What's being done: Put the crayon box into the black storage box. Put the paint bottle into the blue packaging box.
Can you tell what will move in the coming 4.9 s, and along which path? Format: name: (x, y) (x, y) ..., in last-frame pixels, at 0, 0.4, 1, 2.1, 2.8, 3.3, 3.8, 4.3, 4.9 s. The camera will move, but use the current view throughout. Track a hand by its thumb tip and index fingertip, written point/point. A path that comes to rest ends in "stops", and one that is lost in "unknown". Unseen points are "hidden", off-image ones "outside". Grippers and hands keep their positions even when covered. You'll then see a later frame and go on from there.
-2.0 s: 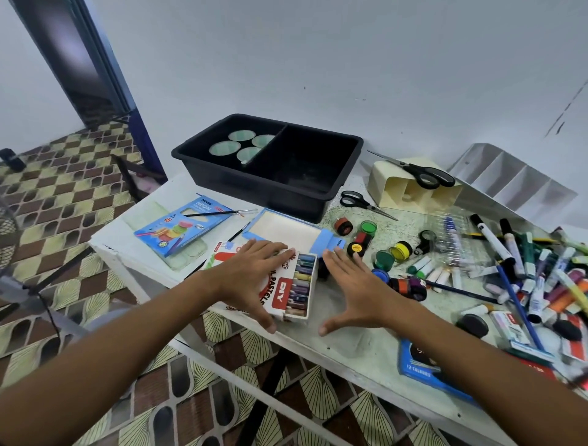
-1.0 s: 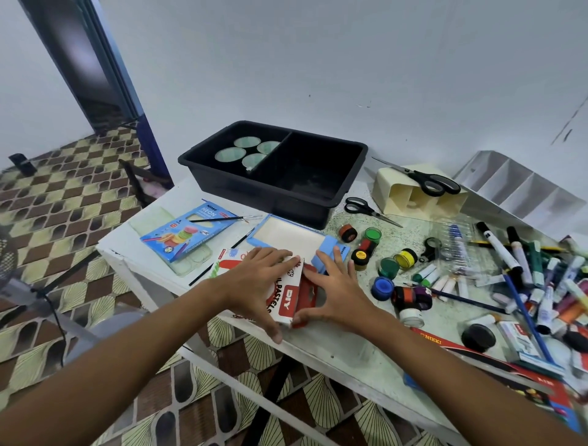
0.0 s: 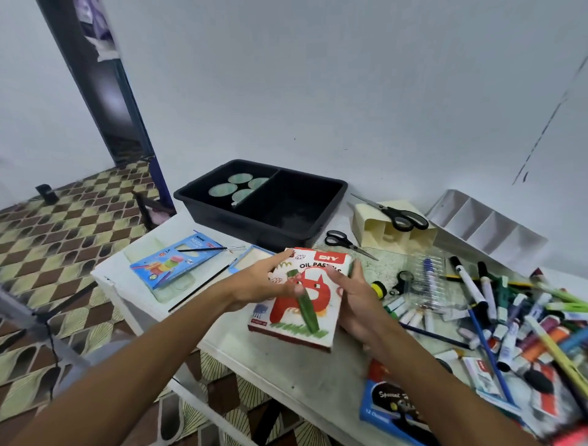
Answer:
red and white oil pastel box: (301, 296) (307, 272) (288, 198) (296, 220) stops
clear plastic paint tray: (299, 359) (299, 359) (299, 359) (299, 359) (299, 359) (299, 359) (260, 340) (264, 332) (249, 319)
left hand: (303, 293)/(291, 252) (299, 299)/(288, 232) (279, 211)/(291, 184) (293, 245)/(317, 222) (296, 247)/(319, 228) (280, 240)/(298, 219) (249, 348)/(267, 303) (253, 341)/(267, 299) (240, 325)/(257, 283)
right hand: (320, 273)/(338, 255) (333, 298)/(330, 230) (296, 213)/(297, 194) (322, 205)/(328, 196) (319, 208)/(328, 199) (300, 226)/(301, 215) (258, 369)/(259, 317) (267, 357)/(261, 310) (264, 330)/(264, 296)

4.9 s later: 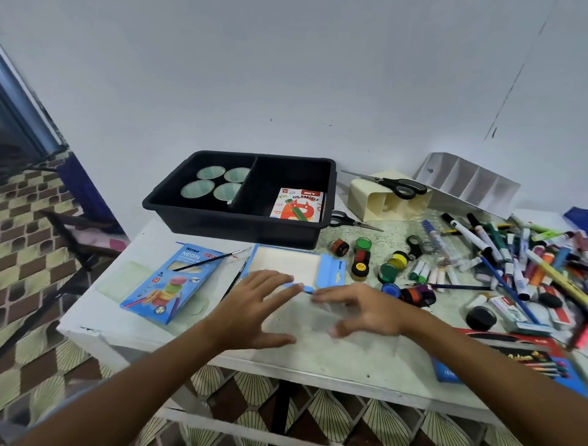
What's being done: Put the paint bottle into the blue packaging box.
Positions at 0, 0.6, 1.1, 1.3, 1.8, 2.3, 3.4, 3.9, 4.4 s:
navy paint jar: (359, 296) (359, 296) (359, 296) (359, 296) (361, 295) (343, 273) (258, 307) stops
blue paint jar: (390, 292) (390, 292) (390, 292) (390, 292) (390, 293) (377, 276) (280, 313) (275, 312) (275, 310)
left hand: (298, 333)/(300, 284) (278, 348)/(291, 288) (279, 347)/(291, 291) (280, 347)/(293, 290) (380, 298)/(365, 274) (348, 278)/(346, 247) (260, 315)/(265, 294) (257, 313)/(266, 293) (256, 317)/(265, 296)
right hand: (328, 330)/(309, 295) (330, 380)/(311, 294) (322, 362)/(323, 308) (321, 351)/(318, 306) (385, 301)/(385, 278) (375, 282)/(374, 262) (282, 318)/(272, 304) (280, 323)/(271, 313) (281, 322)/(275, 312)

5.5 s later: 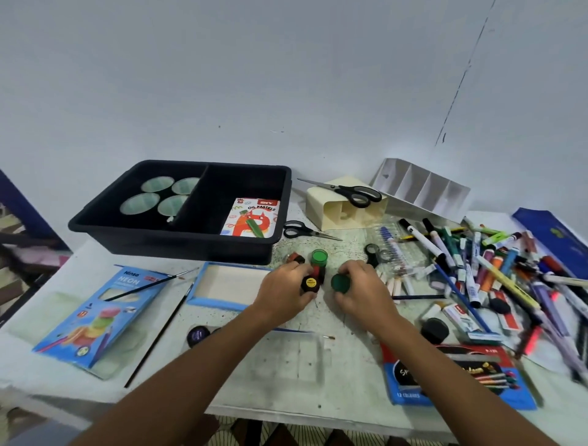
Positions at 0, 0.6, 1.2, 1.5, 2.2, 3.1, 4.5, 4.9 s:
ochre yellow paint jar: (311, 283) (244, 321) (242, 339) stops
dark green paint jar: (341, 282) (280, 319) (268, 341) stops
brown paint jar: (295, 260) (295, 260) (295, 260) (295, 260) (295, 260) hidden (287, 341) (287, 341)
red paint jar: (319, 272) (319, 272) (319, 272) (319, 272) (319, 272) (324, 282) (309, 342) (310, 340)
left hand: (316, 290)/(311, 269) (243, 331)/(250, 313) (241, 349)/(251, 325) (244, 344)/(256, 321) (256, 343)/(256, 321) (288, 261)/(301, 254) (290, 341)/(299, 332) (285, 351)/(291, 333)
right hand: (337, 290)/(339, 273) (280, 333)/(267, 312) (265, 353)/(258, 327) (263, 350)/(254, 322) (263, 343)/(262, 327) (323, 286)/(324, 276) (304, 344)/(303, 324) (307, 346)/(308, 327)

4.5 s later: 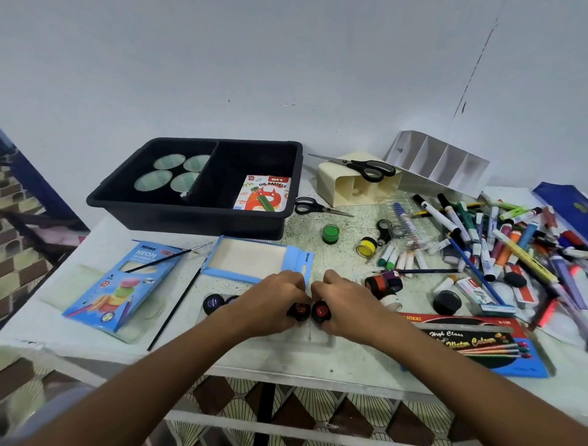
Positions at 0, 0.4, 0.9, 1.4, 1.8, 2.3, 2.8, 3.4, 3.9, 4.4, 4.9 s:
light green paint jar: (330, 234) (330, 234) (331, 233) (333, 235) (321, 237) (219, 273) (201, 321) (205, 326) (205, 326) (205, 325) hidden
lemon yellow paint jar: (367, 246) (367, 246) (367, 244) (368, 242) (350, 234) (256, 285) (241, 317) (235, 323) (232, 325) stops
left hand: (301, 310)/(311, 303) (297, 320)/(302, 303) (331, 254)/(333, 228) (334, 241)/(334, 226) (325, 246)/(331, 230) (221, 285)/(228, 265) (207, 335)/(213, 308) (208, 331)/(219, 309) (209, 326)/(217, 308) (213, 327)/(219, 308) (325, 284)/(325, 274)
right hand: (316, 314)/(314, 296) (319, 316)/(320, 298) (360, 243)/(359, 224) (366, 244)/(373, 221) (347, 230)/(349, 225) (246, 300)/(245, 285) (234, 334)/(225, 312) (229, 331)/(214, 322) (231, 325)/(227, 323) (229, 355)/(237, 332) (354, 283)/(347, 274)

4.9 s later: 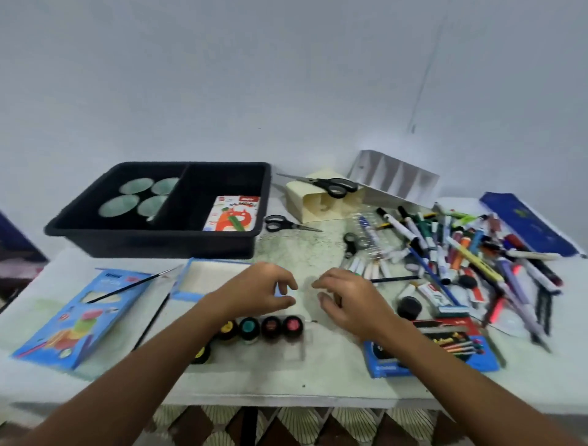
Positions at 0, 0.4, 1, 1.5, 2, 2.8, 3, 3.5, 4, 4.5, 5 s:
orange paint jar: (345, 296) (345, 295) (315, 277) (220, 307) (217, 344) (223, 351) stops
white paint jar: (356, 313) (355, 313) (333, 295) (259, 312) (247, 342) (247, 350) stops
purple paint jar: (344, 296) (344, 296) (344, 296) (344, 296) (344, 296) (344, 296) (344, 296) (344, 296) (343, 293) (341, 290) (304, 269)
black paint jar: (409, 308) (409, 308) (409, 308) (409, 308) (409, 308) (409, 308) (409, 308) (409, 308) (409, 308) (411, 305) (370, 289)
left hand: (294, 299)/(295, 289) (344, 312)/(330, 286) (310, 287)/(313, 267) (219, 316)/(231, 296) (222, 354)/(230, 334) (222, 354)/(233, 335) (221, 357)/(230, 337) (214, 361)/(224, 341) (279, 300)/(283, 285) (350, 294)/(332, 279) (301, 260)/(305, 261)
right hand: (322, 296)/(315, 288) (342, 315)/(368, 299) (331, 307)/(331, 279) (260, 325)/(254, 305) (248, 355)/(239, 333) (251, 355)/(239, 344) (251, 356)/(241, 343) (255, 350)/(242, 346) (316, 300)/(307, 291) (402, 303)/(410, 288) (367, 279)/(355, 274)

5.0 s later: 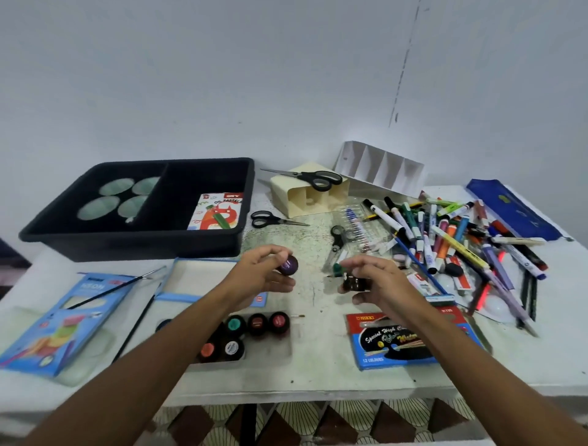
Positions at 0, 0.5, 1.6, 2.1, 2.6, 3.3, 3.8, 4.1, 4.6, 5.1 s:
purple paint jar: (288, 265) (239, 279) (252, 341) (256, 347) (256, 349) (255, 348) hidden hidden hidden hidden
black paint jar: (356, 282) (289, 294) (280, 343) (278, 346) (277, 346) (275, 345) hidden hidden hidden hidden
left hand: (285, 255)/(290, 256) (254, 295)/(245, 273) (261, 368)/(258, 331) (255, 355)/(260, 333) (244, 357)/(257, 330) (233, 356)/(243, 314) (204, 365)/(218, 326) (204, 370)/(217, 324) (189, 367)/(199, 315) outside
right hand: (353, 272)/(340, 267) (282, 293)/(279, 287) (277, 359)/(264, 337) (279, 351)/(271, 337) (272, 354)/(268, 340) (277, 342)/(263, 335) (253, 365)/(232, 327) (253, 363)/(234, 329) (235, 356)/(222, 330) (102, 361)/(38, 328)

